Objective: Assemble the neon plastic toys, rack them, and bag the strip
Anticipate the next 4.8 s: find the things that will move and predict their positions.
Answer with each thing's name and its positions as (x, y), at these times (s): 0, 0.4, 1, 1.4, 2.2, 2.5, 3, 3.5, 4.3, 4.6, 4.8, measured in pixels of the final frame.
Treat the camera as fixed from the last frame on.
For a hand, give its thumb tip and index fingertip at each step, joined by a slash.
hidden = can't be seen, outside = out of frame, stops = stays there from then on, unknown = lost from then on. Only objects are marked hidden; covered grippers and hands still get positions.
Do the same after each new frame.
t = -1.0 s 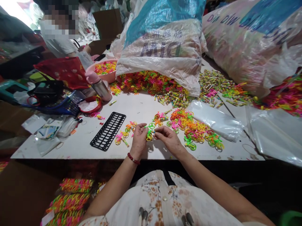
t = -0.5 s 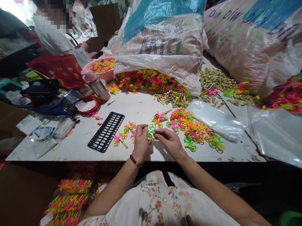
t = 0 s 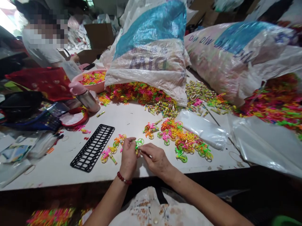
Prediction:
green toy bicycle: (139, 146) hidden hidden hidden (126, 149) stops
pink toy bicycle: hidden (150, 127) (146, 132) (149, 124) (140, 143) (142, 144) (144, 149) (148, 138) stops
orange toy bicycle: (150, 131) (150, 131) (142, 139) (138, 146) hidden hidden hidden (137, 143) stops
handful of wrapped candy sticks: hidden hidden hidden hidden hidden hidden hidden hidden hidden (151, 118) (161, 111)
left hand: (136, 140)/(135, 138) (144, 134)/(144, 130) (143, 139)/(146, 138) (141, 133)/(142, 131) (137, 134)/(137, 137) (140, 135)/(139, 138) (141, 137)/(141, 141) (114, 116)/(113, 116) (138, 118)/(139, 116) (147, 119)/(147, 117) (146, 116)/(145, 116)
right hand: (142, 153)/(136, 150) (158, 124)/(158, 125) (148, 133)/(148, 130) (150, 127)/(152, 127) (147, 144)/(144, 144) (146, 146)/(143, 146) (147, 152)/(142, 151) (154, 146)/(150, 145) (150, 111)/(148, 111) (156, 117)/(151, 116) (162, 114)/(157, 111)

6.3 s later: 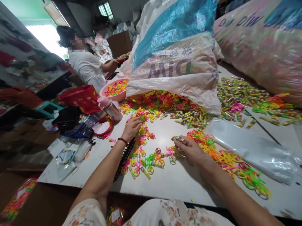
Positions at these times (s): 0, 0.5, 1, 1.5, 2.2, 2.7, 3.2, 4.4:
handful of wrapped candy sticks: (178, 140) (187, 162) (187, 173) (189, 175) (192, 178) (186, 173) (187, 171) (180, 182)
orange toy bicycle with red wheels: hidden hidden hidden hidden (148, 133) (155, 151) (173, 172) (175, 169)
left hand: (140, 122)/(142, 122) (141, 135)/(139, 137) (154, 152)/(150, 146) (130, 142)/(130, 145) (149, 133)/(150, 131) (157, 153)/(153, 146) (174, 176)/(175, 167) (176, 162)/(172, 168)
right hand: (174, 141)/(173, 143) (179, 167)/(182, 163) (180, 177)/(184, 175) (183, 178)/(184, 175) (184, 180)/(185, 180) (178, 176)/(179, 175) (182, 175)/(179, 168) (184, 185)/(174, 179)

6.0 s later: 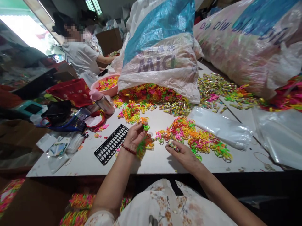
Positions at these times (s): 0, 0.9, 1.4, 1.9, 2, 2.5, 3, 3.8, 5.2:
handful of wrapped candy sticks: (173, 147) (176, 147) (182, 145) (176, 148) (176, 149) (176, 147) (177, 147) (178, 146) (171, 153)
orange and yellow toy bicycle: (144, 123) (153, 127) (153, 127) (153, 127) (153, 127) (153, 127) (153, 124) (167, 143) (164, 144)
left hand: (144, 123)/(142, 123) (126, 122)/(125, 120) (173, 163)/(175, 166) (138, 124)/(137, 122) (147, 125)/(148, 121) (151, 125)/(155, 120) (154, 124)/(153, 121) (163, 143)/(163, 141) unknown
right hand: (167, 147)/(167, 150) (170, 148)/(169, 150) (176, 146)/(176, 148) (170, 149)/(170, 150) (170, 149)/(170, 151) (170, 147)/(169, 147) (172, 147)/(172, 146) (172, 146)/(171, 146) (168, 152)/(169, 159)

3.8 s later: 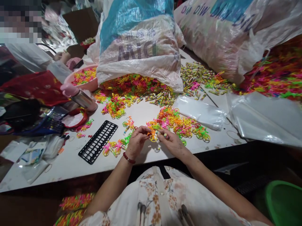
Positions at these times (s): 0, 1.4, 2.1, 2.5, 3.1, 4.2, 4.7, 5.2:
handful of wrapped candy sticks: (163, 134) (157, 142) (163, 138) (163, 133) (165, 129) (158, 134) (157, 137) (157, 138)
orange and yellow toy bicycle: (152, 133) (150, 134) (152, 126) (152, 126) hidden hidden hidden hidden
pink and yellow toy bicycle: hidden hidden hidden (123, 118) (152, 129) (150, 136) stops
right hand: (158, 135)/(157, 135) (154, 141)/(155, 148) (159, 136)/(156, 133) (156, 133)/(155, 135) (160, 131)/(157, 129) (156, 135)/(156, 134) (155, 137)/(156, 137) (156, 138)/(155, 138)

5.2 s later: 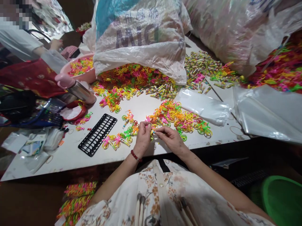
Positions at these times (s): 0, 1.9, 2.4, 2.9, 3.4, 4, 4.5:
pink and yellow toy bicycle: (152, 131) (151, 131) (152, 122) hidden hidden hidden hidden
handful of wrapped candy sticks: hidden hidden hidden hidden (152, 91) (143, 105) (144, 127)
left hand: (152, 125)/(150, 125) (149, 127)/(149, 127) (127, 117)/(129, 116) (128, 122)/(127, 121) (116, 111)/(113, 110) (112, 108)/(112, 105) (110, 95)/(110, 96)
right hand: (156, 133)/(155, 133) (154, 137)/(152, 138) (163, 123)/(161, 120) (153, 106)/(154, 107) (152, 96)/(151, 94) (139, 108)/(144, 111) (141, 128)/(144, 131)

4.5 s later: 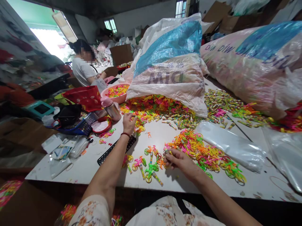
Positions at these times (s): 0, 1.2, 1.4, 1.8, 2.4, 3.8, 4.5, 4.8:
handful of wrapped candy sticks: (168, 154) (169, 157) (171, 156) (170, 157) (171, 157) (173, 156) (173, 158) (171, 160)
yellow-wheeled toy bicycle: hidden hidden hidden (143, 122) (141, 127) (165, 156) stops
left hand: (137, 117)/(136, 118) (145, 129)/(145, 128) (142, 126)/(143, 126) (145, 127)/(145, 126) (140, 121)/(141, 124) (164, 147)/(163, 152) (164, 149)/(163, 153) (167, 149)/(165, 155)
right hand: (165, 154)/(166, 158) (165, 160)/(168, 163) (169, 160)/(170, 163) (167, 162)/(169, 165) (167, 161)/(169, 164) (169, 157)/(167, 156) (172, 159)/(167, 155) (174, 163)/(167, 156)

